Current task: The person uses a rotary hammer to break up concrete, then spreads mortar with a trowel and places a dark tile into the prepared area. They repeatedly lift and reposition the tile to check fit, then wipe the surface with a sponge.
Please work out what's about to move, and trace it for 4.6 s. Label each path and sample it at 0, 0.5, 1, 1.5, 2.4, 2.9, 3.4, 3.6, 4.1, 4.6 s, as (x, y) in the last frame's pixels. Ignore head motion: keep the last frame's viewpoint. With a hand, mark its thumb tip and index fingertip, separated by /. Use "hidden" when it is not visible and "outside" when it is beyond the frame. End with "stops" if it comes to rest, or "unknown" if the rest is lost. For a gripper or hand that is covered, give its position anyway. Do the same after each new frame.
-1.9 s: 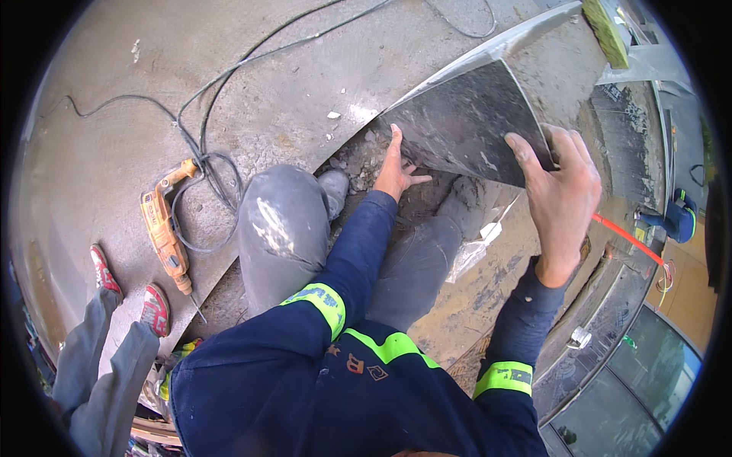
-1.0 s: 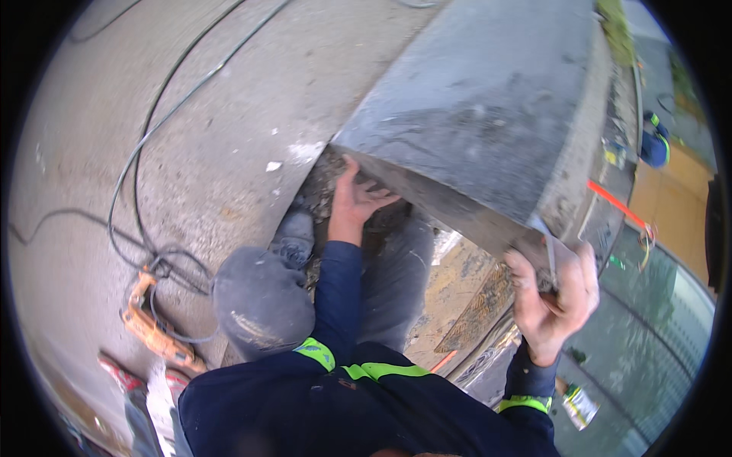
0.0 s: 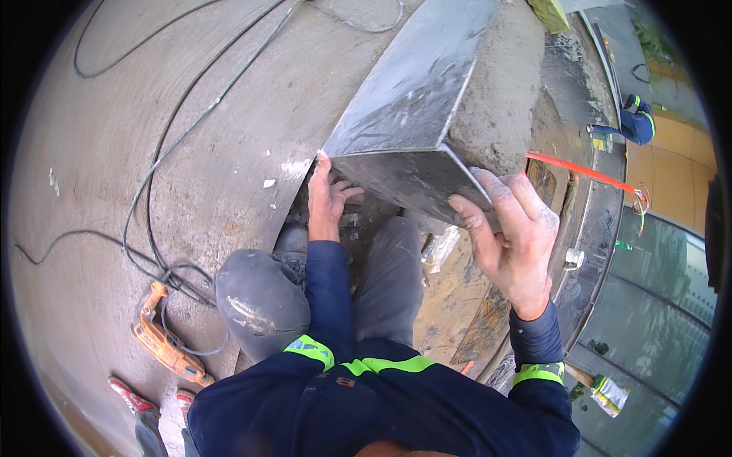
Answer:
dark rectangular tile: (403, 183) (397, 180) (395, 179) (411, 170) (419, 166) (403, 174) (408, 175) (420, 197) (442, 232) (427, 227)
left hand: (317, 153)/(333, 157) (314, 152)/(331, 156) (331, 159)/(330, 155) (362, 155)/(320, 151) (378, 165)/(318, 146) (356, 149)/(328, 118) (355, 150)/(328, 117) (387, 145)/(369, 96) (461, 200)/(480, 158) (459, 131)/(422, 79)
right hand: (464, 207)/(480, 173) (455, 208)/(472, 178) (444, 198)/(468, 181) (445, 174)/(470, 150) (445, 163)/(465, 138) (444, 155)/(457, 130) (486, 223)/(507, 199) (487, 221)/(508, 203) (474, 234)/(496, 209) (471, 212)/(467, 194)

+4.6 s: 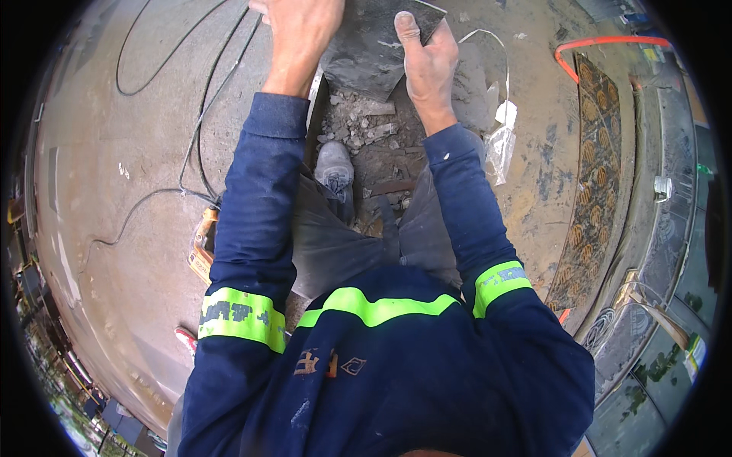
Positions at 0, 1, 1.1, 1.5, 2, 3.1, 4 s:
dark rectangular tile: (368, 46) (341, 118) (337, 116) (326, 121) (321, 129) (310, 119) (304, 99)
left hand: outside (234, 44)/(264, 22) (221, 54)/(253, 27) (228, 41)/(256, 22) (220, 40)/(258, 23) (206, 33)/outside (230, 4)/outside
right hand: (394, 13)/(400, 12) (346, 104)/(344, 92) (342, 107)/(336, 96) (370, 115)/(363, 108) (349, 114)/(341, 103) (360, 92)/(361, 99) (368, 100)/(380, 97)

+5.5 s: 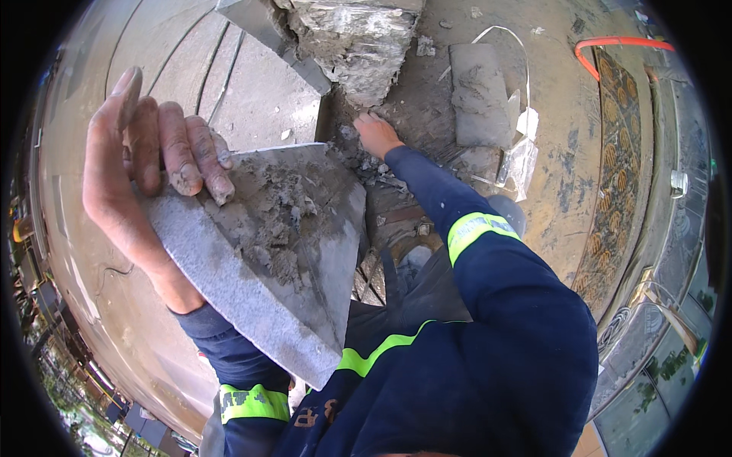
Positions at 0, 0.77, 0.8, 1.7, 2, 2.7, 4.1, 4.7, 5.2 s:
dark rectangular tile: (278, 240) (330, 255) (356, 209) (377, 70) (369, 52) (394, 34) (394, 50) (387, 49) (399, 50)
left hand: (111, 111)/(149, 57) (189, 23)/(243, 37) (207, 10)/(252, 31) outside outside outside/(256, 16) (338, 103)/(362, 107) (337, 97)/(362, 98) (344, 97)/(365, 100)
right hand: (365, 133)/(360, 128) (379, 197)/(365, 166) (378, 214)/(367, 176) (392, 103)/(399, 78) (397, 96)/(400, 63) (389, 89)/(403, 56) (345, 13)/outside (333, 13)/outside (344, 10)/outside

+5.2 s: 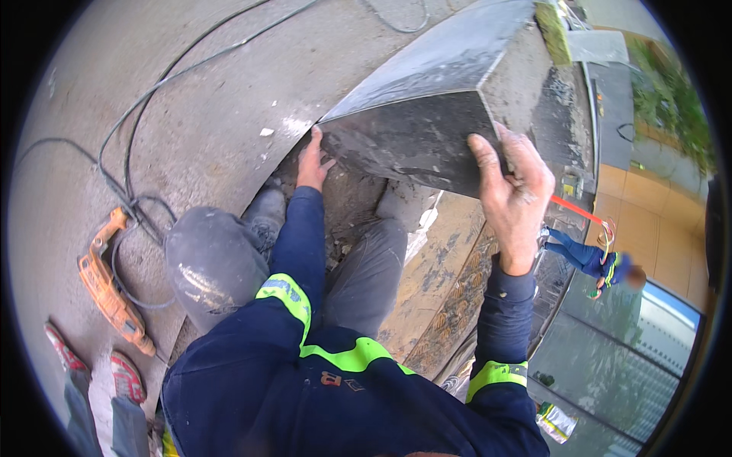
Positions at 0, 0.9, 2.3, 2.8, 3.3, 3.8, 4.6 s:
dark rectangular tile: (414, 139) (407, 138) (448, 190) (429, 177) (447, 259) (328, 238) (442, 333)
left hand: (316, 127)/(321, 137) (312, 128)/(313, 143) (304, 224)/(308, 215) (364, 139)/(362, 143) (375, 161)/(391, 184) (321, 225)/(321, 219) (377, 419)/(350, 343)
right hand: (478, 142)/(491, 128) (472, 136)/(484, 124) (494, 158)/(494, 149) (433, 107)/(429, 108) (384, 239)/(380, 232) (354, 188)/(336, 179) (472, 256)/(458, 237)

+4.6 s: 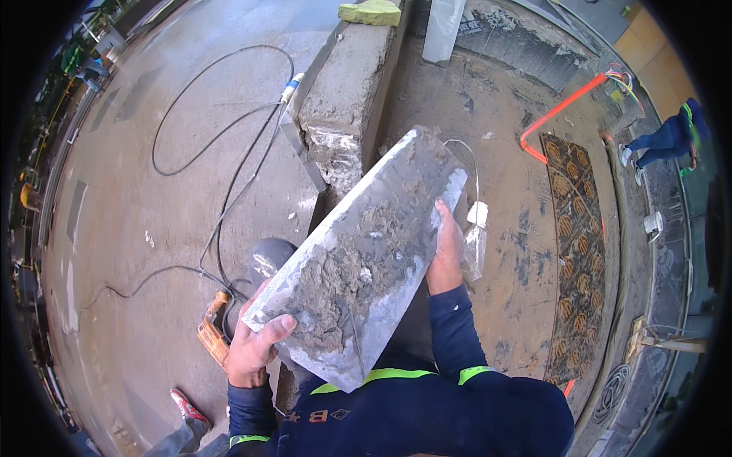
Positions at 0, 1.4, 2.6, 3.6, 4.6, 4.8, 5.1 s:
dark rectangular tile: (360, 257) (335, 72) (391, 54) stops
yellow-green sponge: (369, 14) (365, 5) (381, 332) (365, 240) (292, 266) (390, 313) (503, 368)
left hand: (289, 320)/(287, 277) (329, 186)/(344, 188) (376, 301)/(379, 299) (350, 222)/(358, 223) (263, 218)/(310, 244) (396, 277)/(425, 274) (546, 366)/(532, 333)
right hand: (443, 202)/(433, 198) (367, 17)/outside (382, 325)/(387, 305) (453, 361)/(447, 364) outside outside outside

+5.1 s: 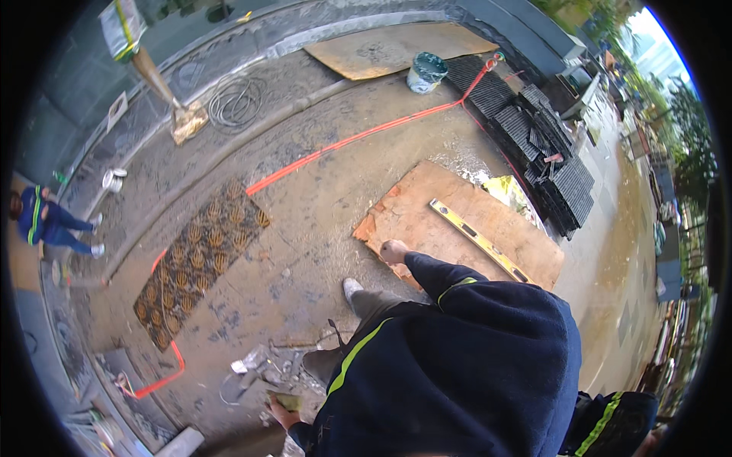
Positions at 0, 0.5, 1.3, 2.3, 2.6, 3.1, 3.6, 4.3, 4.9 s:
yellow-green sponge: (285, 402) (296, 246) (340, 56) (412, 63) (424, 66) (444, 67) (450, 126) (361, 327) (317, 406)
left hand: (270, 395)/(267, 394) (289, 247)/(283, 247) (343, 58)/(339, 56) (427, 71)/(432, 74) (425, 63)/(427, 64) (455, 66)/(453, 74) (463, 126)/(456, 141) (372, 344)/(355, 346) (322, 419)/(317, 414)
right hand: (382, 254)/(385, 258) (424, 205)/(421, 208) (398, 188)/(397, 191) (410, 93)/(406, 98) (411, 82)/(408, 87) (330, 85)/(330, 86) (285, 130)/(286, 136) (280, 157)/(283, 157) (237, 382)/(240, 382)

